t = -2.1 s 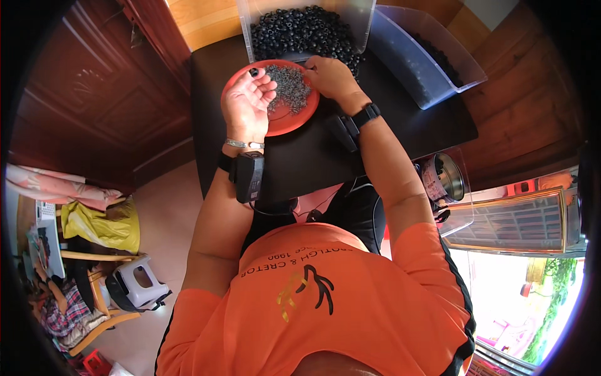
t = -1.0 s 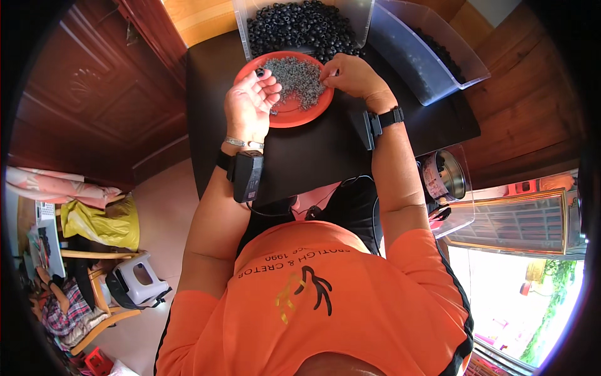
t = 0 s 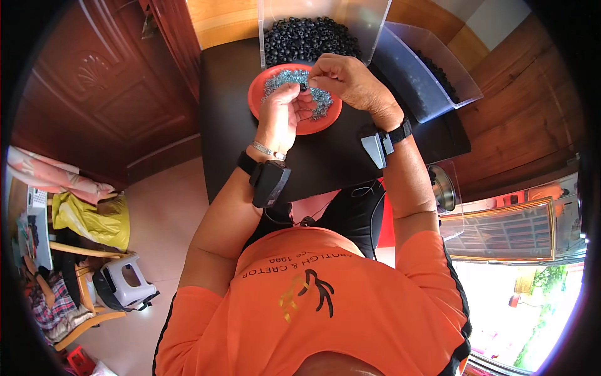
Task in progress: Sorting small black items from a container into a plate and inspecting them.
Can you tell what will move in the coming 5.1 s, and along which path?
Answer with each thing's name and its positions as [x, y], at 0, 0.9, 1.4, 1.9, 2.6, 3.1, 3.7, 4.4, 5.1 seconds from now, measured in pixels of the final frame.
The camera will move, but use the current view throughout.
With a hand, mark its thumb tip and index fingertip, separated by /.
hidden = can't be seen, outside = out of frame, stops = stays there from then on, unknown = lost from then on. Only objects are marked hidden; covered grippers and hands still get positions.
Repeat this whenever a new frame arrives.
small black plastic shell: [302, 86] [295, 86] [290, 86] [299, 87] [301, 89] [301, 89] [316, 95] stops
left hand: [295, 85]/[304, 88] [273, 84]/[288, 78] [283, 84]/[294, 89] [291, 84]/[301, 92] [291, 85]/[303, 93] [292, 85]/[303, 93] [306, 90]/[318, 98] [309, 92]/[319, 99] [306, 93]/[313, 98]
right hand: [314, 81]/[314, 79] [290, 95]/[291, 88] [356, 73]/[358, 71] [352, 69]/[350, 69] [365, 86]/[367, 82] [357, 100]/[356, 92] [335, 95]/[331, 86] [331, 93]/[329, 87] [322, 106]/[329, 93]

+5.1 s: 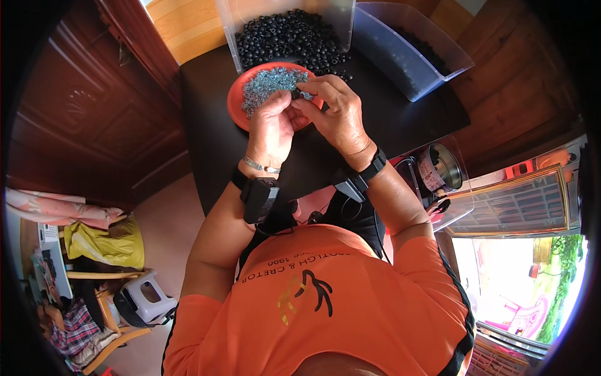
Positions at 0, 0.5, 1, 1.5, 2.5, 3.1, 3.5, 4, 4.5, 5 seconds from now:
small black plastic shell: hidden hidden hidden hidden [313, 67] [299, 91] [299, 91] [253, 78] stops
left hand: [283, 91]/[291, 95] [286, 93]/[299, 95] [287, 94]/[296, 95] [271, 90]/[289, 92] [279, 91]/[293, 96] [288, 92]/[297, 94] [289, 91]/[301, 91] [243, 79]/[256, 79] stops
right hand: [301, 102]/[305, 87] [305, 106]/[307, 91] [301, 107]/[302, 99] [400, 14]/[402, 5] [319, 73]/[314, 64] [304, 101]/[300, 85] [304, 97]/[298, 87] [297, 101]/[292, 98] [288, 101]/[287, 98] [286, 74]/[285, 80]

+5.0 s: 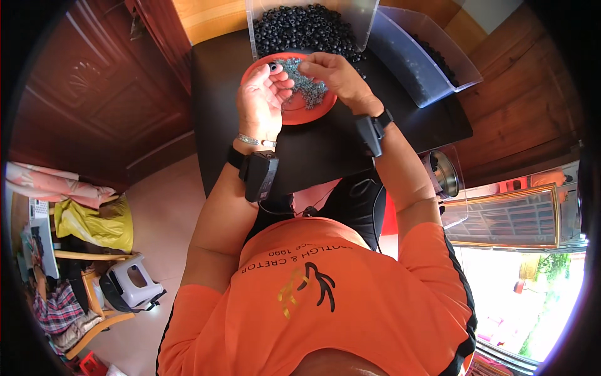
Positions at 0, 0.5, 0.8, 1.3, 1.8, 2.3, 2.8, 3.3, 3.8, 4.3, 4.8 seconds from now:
small black plastic shell: [272, 67] [303, 75] [302, 75] [298, 76] [293, 77] [296, 78] [306, 81] [313, 85] stops
small black plastic insert: hidden hidden hidden hidden hidden hidden [336, 69] [329, 80] [322, 81] [320, 84] [317, 83]
left hand: [262, 65]/[276, 67] [291, 73]/[303, 77] [292, 73]/[303, 79] [292, 76]/[298, 78] [284, 73]/[295, 80] [286, 76]/[297, 81] [295, 78]/[307, 83] [302, 80]/[314, 88] stops
right hand: [303, 66]/[300, 72] [305, 61]/[298, 66] [307, 62]/[300, 66] [299, 72]/[297, 68] [366, 66]/[365, 62] [351, 69]/[349, 63] [343, 70]/[334, 62] [334, 81]/[330, 73] [329, 83]/[323, 75] [327, 86]/[320, 80] [324, 84]/[318, 78]

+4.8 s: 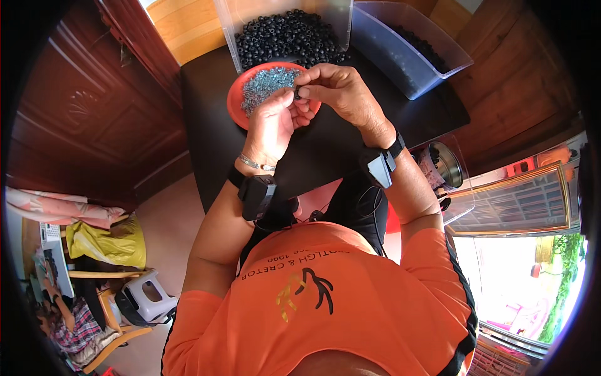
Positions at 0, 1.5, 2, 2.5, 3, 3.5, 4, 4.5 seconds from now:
left hand: [286, 89]/[298, 99] [262, 85]/[275, 86] [267, 87]/[279, 90] [269, 88]/[283, 91] [281, 86]/[298, 87] [278, 88]/[290, 84] [282, 89]/[293, 87] [285, 91]/[295, 90]
right hand: [305, 90]/[299, 85] [411, 7]/[416, 0] [336, 80]/[331, 75] [335, 77]/[329, 72] [294, 99]/[288, 73] [294, 100]/[291, 83] [296, 101]/[294, 83] [299, 97]/[300, 83]

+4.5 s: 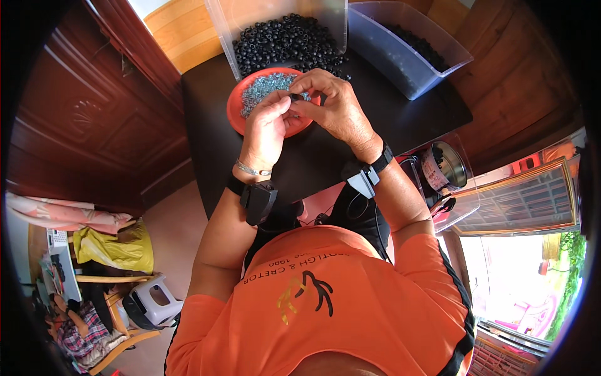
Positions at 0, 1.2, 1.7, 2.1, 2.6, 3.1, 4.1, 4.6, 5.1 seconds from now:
small black plastic shell: [295, 97] [236, 85] [255, 86] [267, 89] [272, 94] [267, 93] [273, 92] [275, 97] [268, 97]
left hand: [283, 97]/[293, 96] [229, 87]/[240, 86] [246, 88]/[258, 88] [258, 89]/[266, 89] [261, 93]/[270, 95] [257, 93]/[267, 96] [262, 94]/[270, 93] [266, 96]/[272, 98] [257, 94]/[269, 90]
right hand: [296, 103]/[296, 89] [281, 106]/[278, 102] [284, 90]/[282, 89] [278, 95]/[273, 90] [283, 98]/[279, 95] [280, 99]/[278, 99] [286, 91]/[284, 85] [283, 96]/[280, 89] [275, 103]/[273, 91]

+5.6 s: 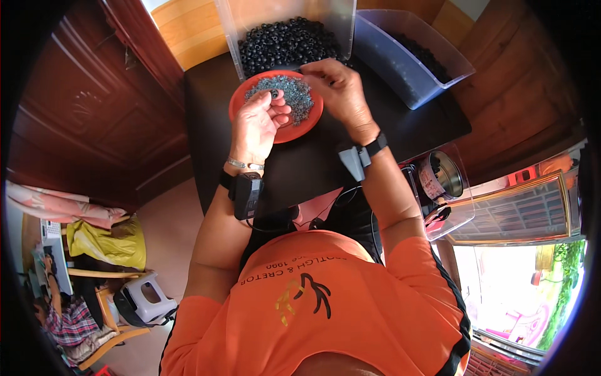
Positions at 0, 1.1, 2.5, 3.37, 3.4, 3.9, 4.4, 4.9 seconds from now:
small black plastic shell: [274, 93] [288, 97] [279, 98] [275, 97] [274, 97] [269, 96] hidden hidden
small black plastic insert: hidden [312, 88] [281, 93] [275, 94] [275, 94] [270, 93] hidden hidden
left hand: [264, 92]/[273, 93] [277, 96]/[290, 98] [268, 97]/[280, 102] [264, 97]/[277, 95] [264, 97]/[276, 95] [257, 97]/[264, 96] [252, 100]/[259, 99] [252, 101]/[258, 99]
right hand: [308, 80]/[305, 70] [315, 90]/[311, 84] [288, 94]/[283, 88] [283, 104]/[277, 88] [282, 104]/[276, 88] [274, 103]/[266, 86] [269, 104]/[260, 92] [266, 106]/[257, 95]

